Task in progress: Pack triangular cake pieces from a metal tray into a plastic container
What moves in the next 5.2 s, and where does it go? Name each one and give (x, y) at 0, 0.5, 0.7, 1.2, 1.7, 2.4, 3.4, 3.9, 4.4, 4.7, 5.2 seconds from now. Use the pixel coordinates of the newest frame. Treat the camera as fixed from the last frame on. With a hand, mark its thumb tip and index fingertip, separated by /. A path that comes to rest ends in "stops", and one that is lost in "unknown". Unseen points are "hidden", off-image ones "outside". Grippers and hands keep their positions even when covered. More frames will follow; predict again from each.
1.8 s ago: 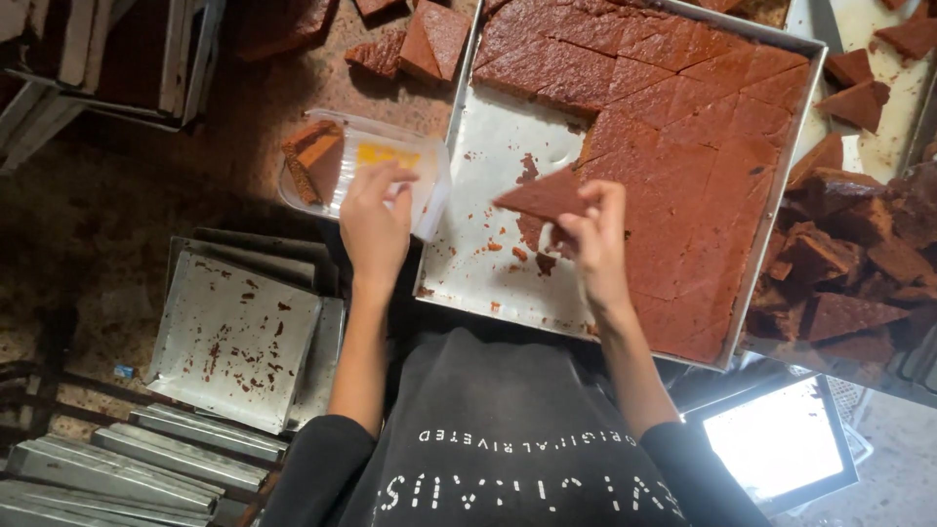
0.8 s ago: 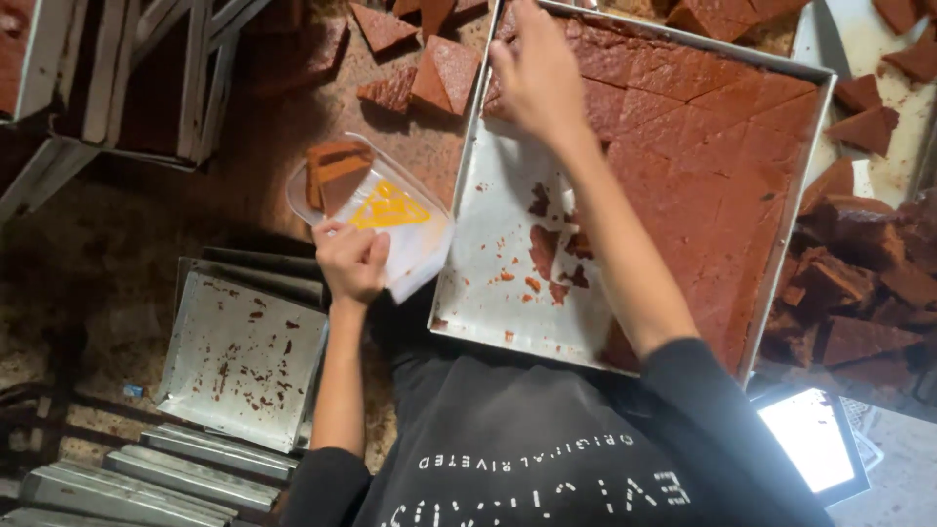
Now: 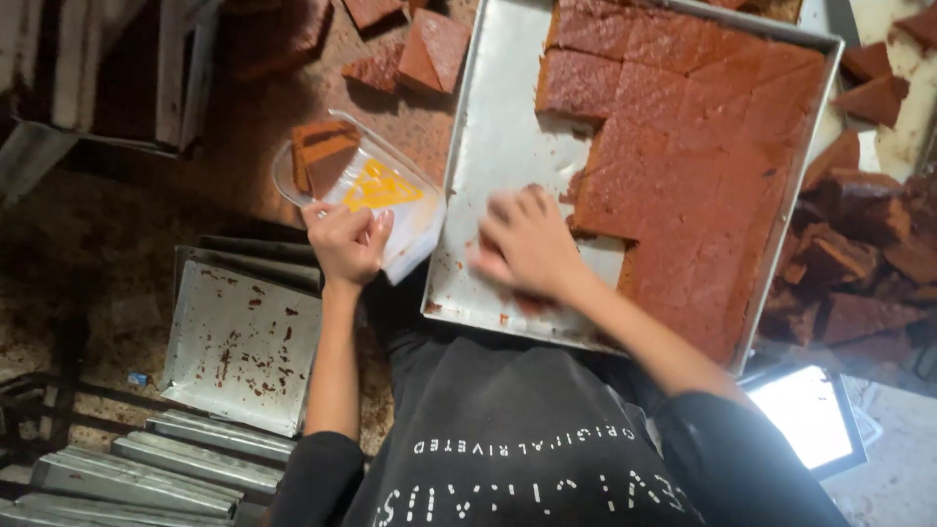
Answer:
triangular cake piece: hidden (565, 246) (572, 255) (548, 226) (525, 221) hidden hidden hidden hidden hidden hidden
triangular cake piece: hidden hidden hidden hidden hidden (568, 238) (565, 247) (561, 241) (520, 218) (452, 245) (610, 217)
stack of clear plastic wrappers with yellow print: (384, 193) (384, 201) (388, 202) (384, 196) (380, 210) (377, 199) (380, 199) (387, 199) (383, 196) (370, 207) (370, 207)
clear plastic wrapper: hidden hidden hidden hidden hidden hidden hidden hidden hidden (427, 202) (641, 180)
left hand: (392, 214)/(369, 242) (434, 223)/(426, 214) (435, 214)/(397, 239) (403, 225)/(413, 211) (534, 316)/(576, 300) (429, 229)/(425, 222) (440, 220)/(421, 217) (393, 209)/(388, 208) (393, 237)/(388, 231) (419, 259)/(441, 204) (491, 269)/(496, 261)
right hand: (477, 248)/(490, 223) (531, 276)/(541, 248) (558, 276)/(581, 235) (554, 250)/(576, 217) (535, 238)/(561, 205) (550, 245)/(587, 240) (572, 254)/(599, 247) (565, 251)/(593, 242) (536, 250)/(551, 216) (454, 280)/(459, 250) (652, 207)/(675, 186)

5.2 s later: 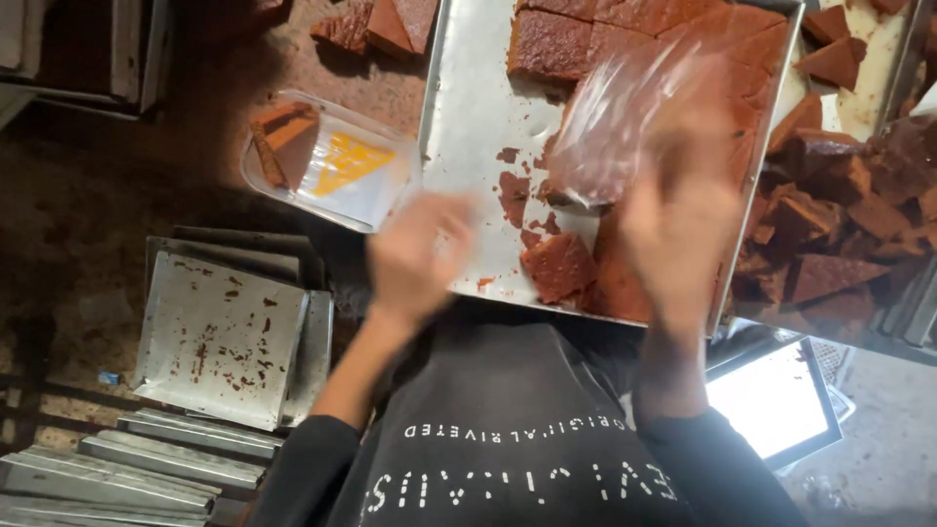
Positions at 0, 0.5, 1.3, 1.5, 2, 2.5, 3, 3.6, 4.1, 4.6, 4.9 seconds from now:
triangular cake piece: (558, 266) (572, 239) (512, 217) (506, 209) hidden hidden hidden hidden hidden hidden hidden
triangular cake piece: hidden hidden (618, 177) (618, 177) (618, 177) (635, 168) (641, 189) (617, 186) (621, 186) (463, 198) (476, 176)
clear plastic wrapper: hidden hidden hidden hidden hidden hidden hidden hidden hidden (401, 156) (486, 180)
left hand: (470, 224)/(475, 215) (399, 173)/(376, 203) (431, 216)/(453, 168) (472, 209)/(499, 149) (428, 200)/(424, 187) (391, 180)/(380, 205) (383, 195)/(378, 192) (406, 201)/(385, 206) (370, 203)/(354, 187) (417, 214)/(429, 162) (488, 220)/(514, 191)
right hand: (626, 154)/(647, 126) (550, 268)/(556, 235) (526, 244)/(566, 217) (501, 243)/(506, 205) (715, 138)/(816, 81) (616, 173)/(645, 147) (638, 172)/(674, 165) (631, 174)/(662, 168) (642, 170)/(664, 171) (471, 231)/(495, 193) (504, 227)/(516, 204)

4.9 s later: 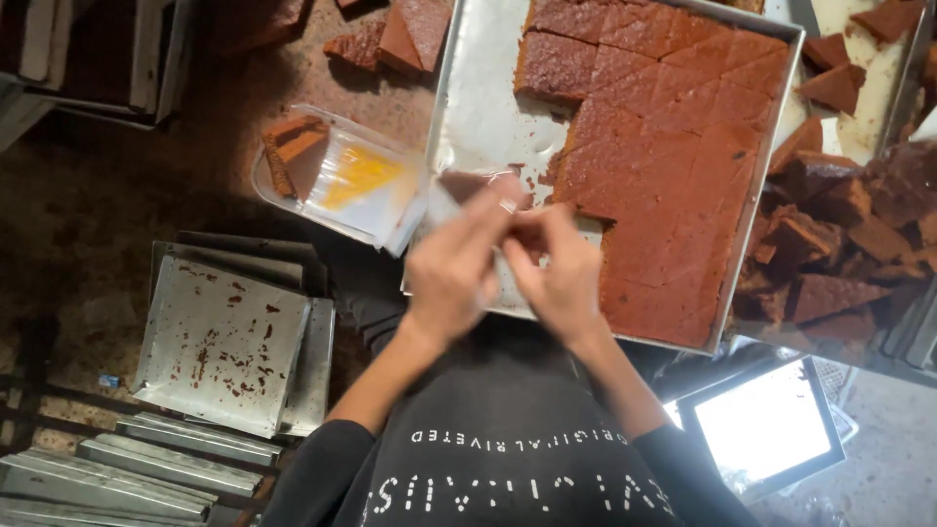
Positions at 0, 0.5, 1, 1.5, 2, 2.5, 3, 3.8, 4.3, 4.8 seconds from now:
triangular cake piece: hidden (592, 208) (588, 202) (648, 181) (588, 203) (548, 212) (458, 219) (508, 224) hidden hidden
clear plastic wrapper: (490, 193) (558, 349) hidden hidden hidden hidden hidden hidden hidden hidden
clear plastic wrapper: hidden hidden hidden hidden hidden hidden (437, 173) (534, 237) hidden hidden
left hand: (492, 233)/(518, 205) (542, 333)/(563, 318) (419, 195)/(379, 227) (418, 206)/(396, 221) (378, 188)/(366, 194) (384, 205)/(381, 197) (426, 223)/(454, 160) (561, 309)/(608, 290) (420, 190)/(412, 198) (420, 181)/(385, 215)
right hand: (507, 240)/(519, 217) (528, 271)/(524, 264) (541, 215)/(562, 196) (632, 190)/(670, 185) (586, 214)/(617, 210) (549, 226)/(574, 209) (466, 250)/(474, 226) (550, 243)/(559, 197) (660, 178)/(697, 147) (514, 235)/(558, 222)

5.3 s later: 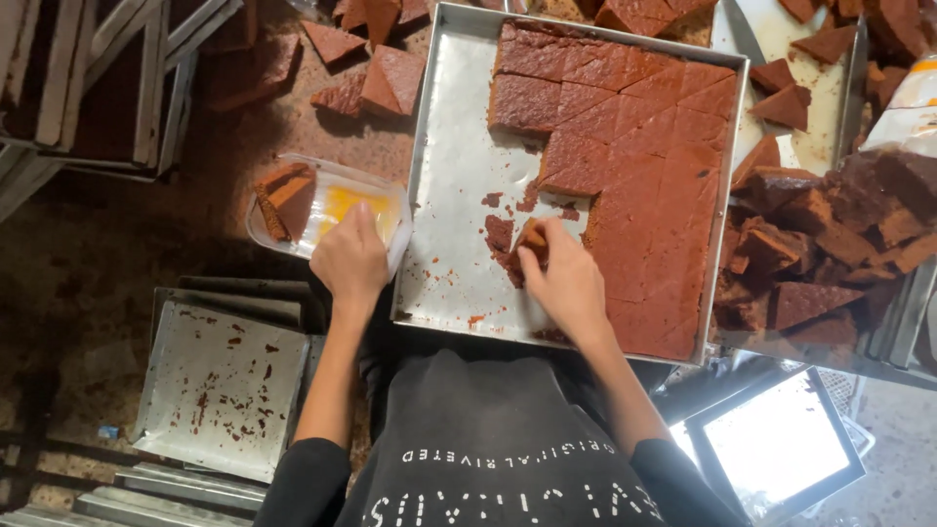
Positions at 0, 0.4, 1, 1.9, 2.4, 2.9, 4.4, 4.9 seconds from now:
triangular cake piece: (533, 239) (540, 222) (444, 234) hidden hidden hidden hidden hidden
triangular cake piece: hidden hidden (554, 167) (554, 167) (607, 143) (514, 217) hidden hidden
triangular cake piece: hidden hidden hidden hidden hidden hidden (477, 248) (420, 222)
left hand: (372, 211)/(366, 234) (368, 228)/(359, 228) (403, 250)/(422, 195) (403, 226)/(399, 224) (376, 227)/(367, 225) (392, 241)/(404, 202) (371, 237)/(357, 229) (377, 242)/(391, 194)
right hand: (517, 249)/(536, 232) (553, 227)/(572, 211) (446, 268)/(460, 233) (587, 148)/(603, 88) (584, 172)/(605, 160) (523, 246)/(554, 224) (477, 266)/(492, 245) (434, 252)/(434, 207)

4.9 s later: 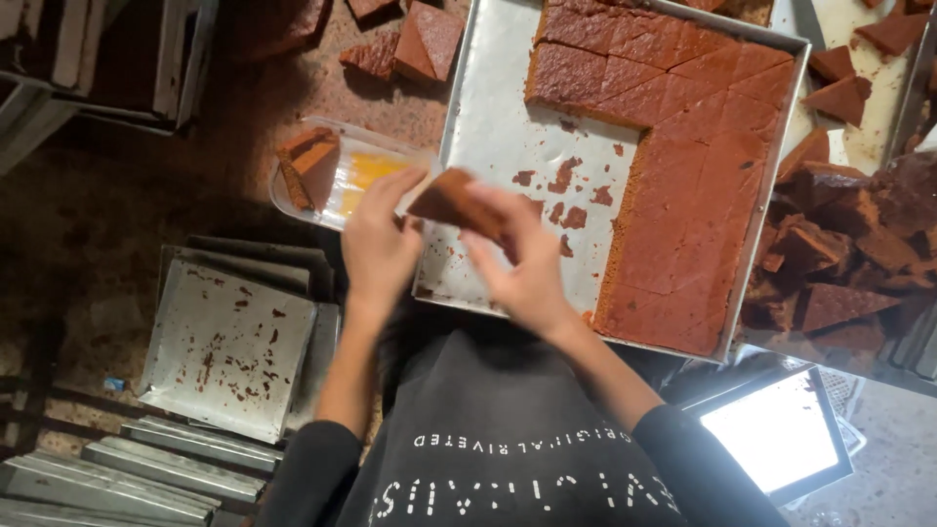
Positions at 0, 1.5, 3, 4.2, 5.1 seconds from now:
triangular cake piece: (553, 76) (539, 199) hidden hidden hidden
triangular cake piece: hidden (558, 175) (529, 197) (472, 167) hidden
left hand: (405, 219)/(423, 171) (402, 211)/(410, 194) (411, 182)/(391, 206) (488, 250)/(512, 230) (427, 206)/(416, 207)
right hand: (468, 235)/(474, 188) (537, 209)/(557, 202) (530, 206)/(531, 177) (484, 215)/(502, 189) (599, 114)/(625, 93)

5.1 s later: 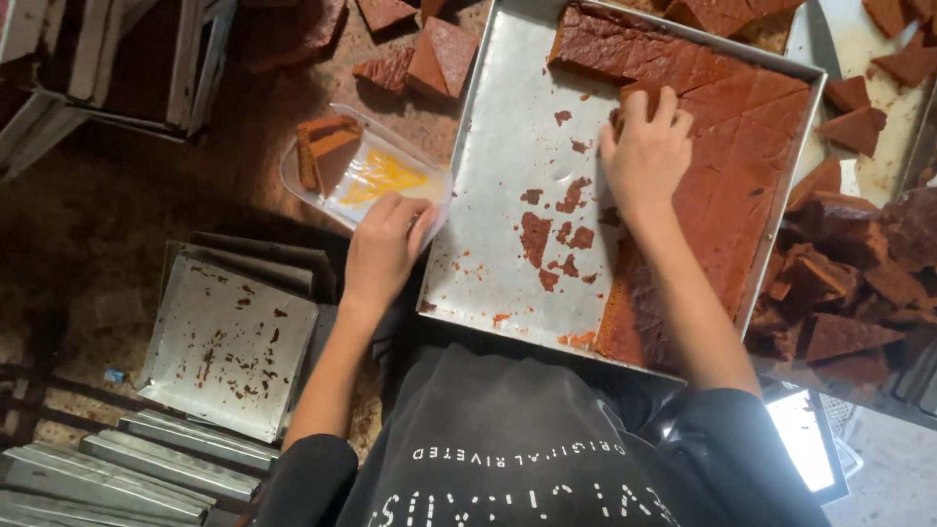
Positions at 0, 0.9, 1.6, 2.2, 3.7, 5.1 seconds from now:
triangular cake piece: (632, 110) (446, 214) hidden hidden hidden hidden
triangular cake piece: hidden (566, 207) (566, 207) (544, 175) hidden hidden
triangular cake piece: hidden hidden hidden (578, 39) (605, 15) (480, 217)
left hand: (435, 214)/(423, 215) (416, 219)/(426, 173) (431, 213)/(416, 197) (396, 210)/(381, 210) (426, 211)/(411, 214) (450, 238)/(478, 170)
right hand: (611, 125)/(638, 105) (432, 235)/(458, 210) (754, 114)/(852, 71) (550, 201)/(576, 179) (578, 47)/(599, 6) (500, 253)/(489, 232)

